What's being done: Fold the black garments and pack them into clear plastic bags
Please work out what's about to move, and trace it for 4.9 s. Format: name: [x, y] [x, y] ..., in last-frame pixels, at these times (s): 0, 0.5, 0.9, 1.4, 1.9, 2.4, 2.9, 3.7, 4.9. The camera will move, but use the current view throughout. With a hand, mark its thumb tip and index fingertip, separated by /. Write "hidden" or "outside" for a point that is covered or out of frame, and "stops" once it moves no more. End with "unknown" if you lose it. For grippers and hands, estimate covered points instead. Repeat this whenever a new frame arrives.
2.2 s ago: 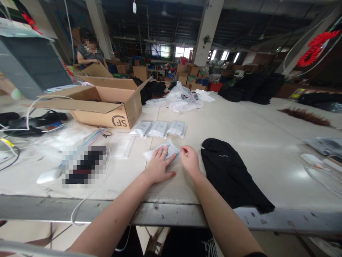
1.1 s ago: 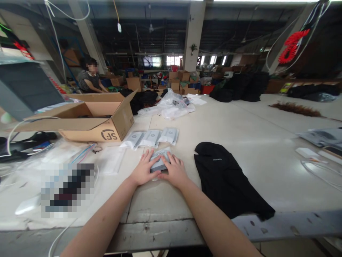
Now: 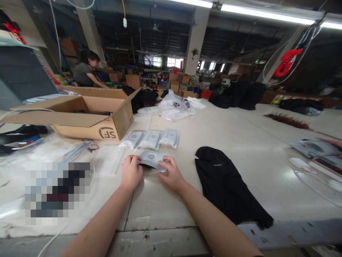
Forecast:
frosted plastic bag packed with a garment: [153, 160] [157, 158] [158, 156] [152, 155] [154, 156] [163, 155] [169, 162] [170, 174] [195, 147]
left hand: [138, 165]/[141, 160] [151, 167]/[150, 167] [149, 161]/[149, 161] [160, 166]/[160, 163] [158, 165]/[158, 164] [146, 160]/[147, 159] [166, 175]/[169, 166] [153, 164]/[156, 167] [131, 161]/[122, 156]
right hand: [160, 174]/[157, 164] [166, 166]/[160, 160] [170, 162]/[166, 160] [165, 164]/[162, 164] [167, 163]/[165, 165] [182, 157]/[179, 157] [174, 158]/[177, 151] [160, 168]/[167, 156] [185, 147]/[190, 147]

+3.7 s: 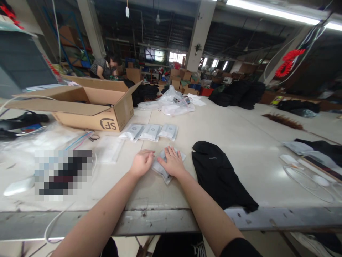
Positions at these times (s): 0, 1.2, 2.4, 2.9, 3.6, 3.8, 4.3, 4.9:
frosted plastic bag packed with a garment: [167, 164] [192, 141] [183, 135] [179, 135] stops
black balaclava garment: [220, 176] [220, 176] [220, 176] [220, 176] [220, 176] [219, 167] [208, 196] [171, 198]
left hand: [151, 153]/[154, 157] [130, 152]/[122, 146] [130, 152]/[122, 145] [129, 152]/[123, 146] [134, 150]/[129, 150] [132, 150]/[129, 150] [132, 155]/[130, 153] [182, 229]/[182, 215]
right hand: [158, 158]/[165, 148] [182, 141]/[187, 141] [162, 135]/[167, 132] [158, 135]/[163, 131] [176, 136]/[179, 131] [195, 153]/[199, 151] [179, 174]/[182, 166] [190, 172]/[188, 167]

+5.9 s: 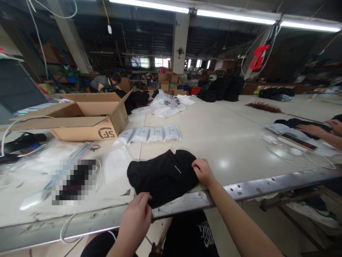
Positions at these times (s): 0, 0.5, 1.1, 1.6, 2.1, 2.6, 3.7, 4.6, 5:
black balaclava garment: [162, 176] [160, 174] [159, 167] [158, 169] [158, 165] [162, 161] [168, 148] [177, 150] [176, 149]
left hand: [146, 205]/[153, 200] [130, 182]/[130, 180] [133, 183]/[133, 176] [131, 175]/[133, 177] [130, 159]/[129, 159] [157, 162]/[153, 153] [153, 154]/[151, 149] [152, 157]/[150, 152] [150, 154]/[146, 149]
right hand: [195, 167]/[192, 169] [185, 187]/[183, 169] [192, 170]/[186, 162] [189, 162]/[186, 164] [186, 149]/[189, 154] [189, 152]/[193, 156] [188, 145]/[191, 140] [198, 143]/[200, 142] [195, 143]/[196, 142]

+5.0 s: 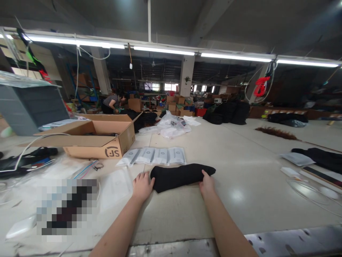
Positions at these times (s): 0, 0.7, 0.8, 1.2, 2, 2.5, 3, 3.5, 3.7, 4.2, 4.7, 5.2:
black balaclava garment: [181, 176] [186, 176] [186, 176] [171, 176] [168, 177] [169, 182] [173, 182] [171, 183] [169, 181] [163, 182] [162, 188] [170, 184]
left hand: [153, 179]/[149, 173] [152, 180]/[150, 176] [152, 179]/[150, 176] [157, 174]/[159, 169] [159, 177]/[160, 169] [166, 182]/[167, 179] [170, 194]/[173, 182] [168, 192]/[171, 184] [169, 196]/[172, 185] [159, 181]/[158, 187] [157, 179]/[158, 179] [133, 176]/[127, 177]
right hand: [201, 170]/[203, 169] [202, 171]/[206, 169] [203, 171]/[207, 168] [177, 177]/[181, 163] [172, 179]/[176, 171] [176, 176]/[180, 169] [177, 173]/[181, 169] [178, 176]/[180, 169] [174, 179]/[175, 170] [159, 195]/[162, 177] [160, 185]/[157, 181] [162, 185]/[164, 173]

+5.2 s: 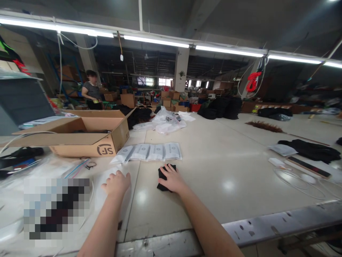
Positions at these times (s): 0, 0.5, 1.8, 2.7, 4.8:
black balaclava garment: [166, 178] [175, 182] [170, 195] [168, 192] [166, 180]
frosted plastic bag: [111, 188] [116, 180] [157, 172] [161, 163] [163, 164]
left hand: [128, 173]/[121, 174] [129, 177]/[128, 177] [156, 179]/[157, 177] [158, 180]/[162, 177] [157, 173]/[154, 171]
right hand: [158, 180]/[160, 168] [174, 172]/[178, 168] [167, 188]/[163, 183] [165, 177]/[164, 171] [169, 169]/[161, 173]

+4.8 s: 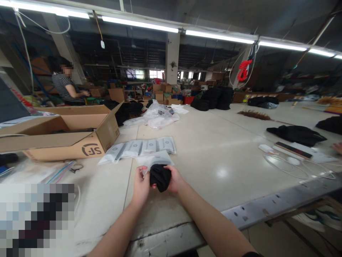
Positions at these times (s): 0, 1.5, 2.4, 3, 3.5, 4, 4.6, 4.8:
black balaclava garment: [160, 177] [162, 172] [164, 175] [166, 172] [165, 172] [163, 171] [159, 170] [157, 172]
left hand: [150, 170]/[146, 169] [151, 176]/[151, 175] [156, 177]/[156, 176] [162, 183]/[164, 181] [158, 182]/[158, 181] [162, 178]/[155, 169] [155, 178]/[149, 162] [148, 178]/[148, 163]
right hand: [162, 166]/[154, 170] [162, 170]/[163, 164] [159, 169]/[160, 164] [165, 163]/[165, 164] [165, 167]/[165, 162] [165, 165]/[164, 161] [157, 177]/[157, 165] [155, 176]/[158, 177]

